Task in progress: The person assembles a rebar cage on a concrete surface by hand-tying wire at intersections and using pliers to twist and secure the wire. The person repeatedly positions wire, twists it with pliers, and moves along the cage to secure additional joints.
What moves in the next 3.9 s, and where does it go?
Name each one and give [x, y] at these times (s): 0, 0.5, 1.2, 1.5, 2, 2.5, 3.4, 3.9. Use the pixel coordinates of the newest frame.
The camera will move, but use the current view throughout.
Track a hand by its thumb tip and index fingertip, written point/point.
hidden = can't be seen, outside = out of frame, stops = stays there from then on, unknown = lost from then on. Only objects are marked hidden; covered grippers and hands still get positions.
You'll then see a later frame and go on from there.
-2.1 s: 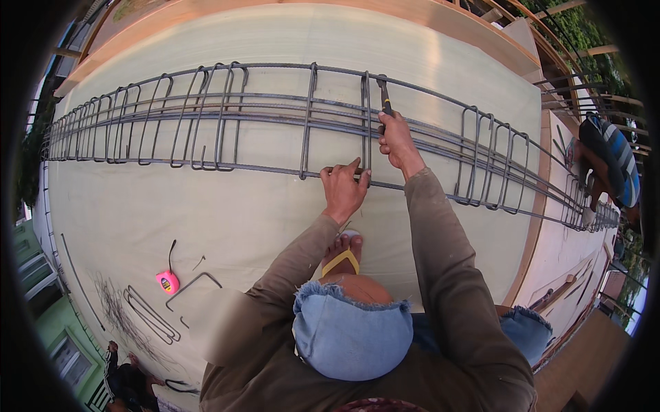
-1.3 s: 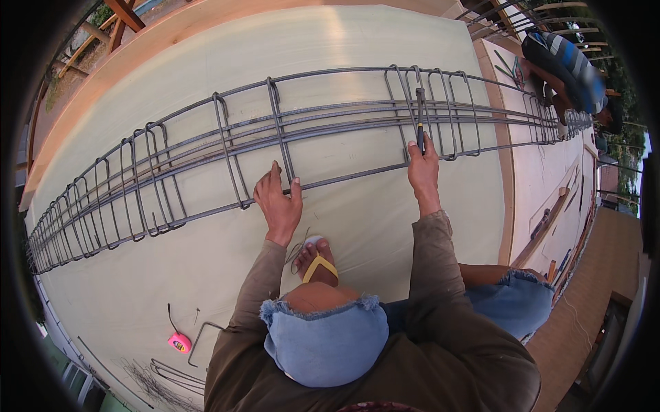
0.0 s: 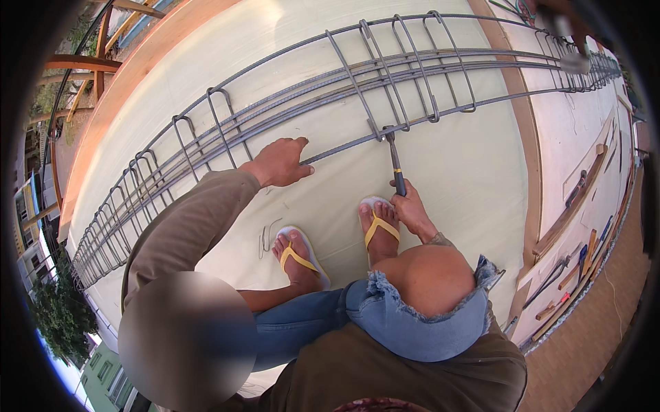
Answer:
long pliers with black and yellow handles: [396, 163] [388, 158] [353, 113] [390, 171] [367, 61] [336, 68] [283, 91] [274, 94]
rectangular steel rebar stirrup: [354, 84] [342, 87] [338, 90] [340, 91] [342, 87] [328, 95] [291, 112] [288, 113]
left hand: [308, 168]/[301, 146] [322, 177]/[292, 176] [320, 180]/[290, 180] [320, 180]/[293, 179] [319, 175]/[295, 174] [317, 175]/[294, 174] [322, 179]/[296, 173] [311, 158]/[300, 166]
right hand: [394, 197]/[392, 183] [389, 195]/[390, 182] [361, 153]/[363, 124] [411, 198]/[403, 167] [365, 67]/[365, 80] [332, 87]/[331, 95] [293, 105]/[296, 112] [286, 106]/[285, 112]

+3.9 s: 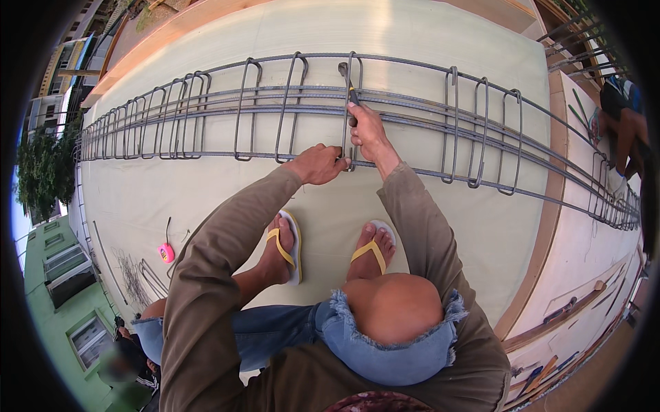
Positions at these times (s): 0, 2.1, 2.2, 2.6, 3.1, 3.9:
long pliers with black and yellow handles: [349, 89] [360, 68] [361, 68] [400, 85] [482, 125] [433, 110]
rectangular steel rebar stirrup: [451, 125] [451, 125] [451, 125] [451, 125] [451, 125] [419, 113]
left hand: [350, 161]/[336, 162] [348, 150]/[342, 145] [347, 145]/[340, 139] [344, 140]/[342, 138] [380, 141]/[372, 118] [417, 169]/[411, 156]
right hand: [353, 104]/[349, 109] [349, 105]/[357, 96] [352, 105]/[359, 96] [380, 124]/[390, 108] [467, 154]/[470, 146] [434, 125]/[435, 127]

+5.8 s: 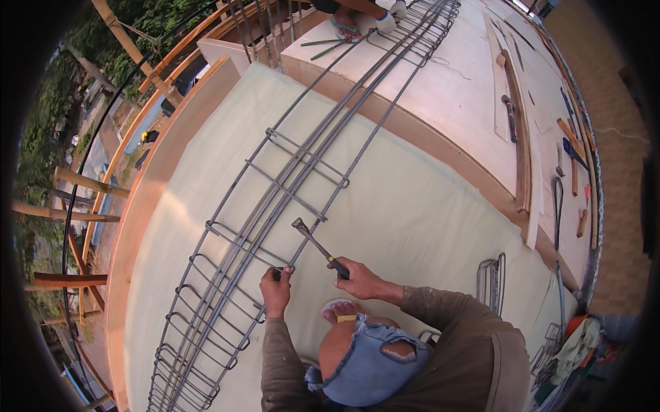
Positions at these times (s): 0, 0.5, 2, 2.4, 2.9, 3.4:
long pliers with black and yellow handles: [321, 248] [318, 288] [399, 161] [257, 211] [242, 217] [242, 217]
right hand: [336, 283]/[332, 268] [340, 304]/[338, 293] [391, 190]/[390, 180] [260, 220]/[263, 222] [248, 229]/[250, 230] [250, 235]/[250, 233]

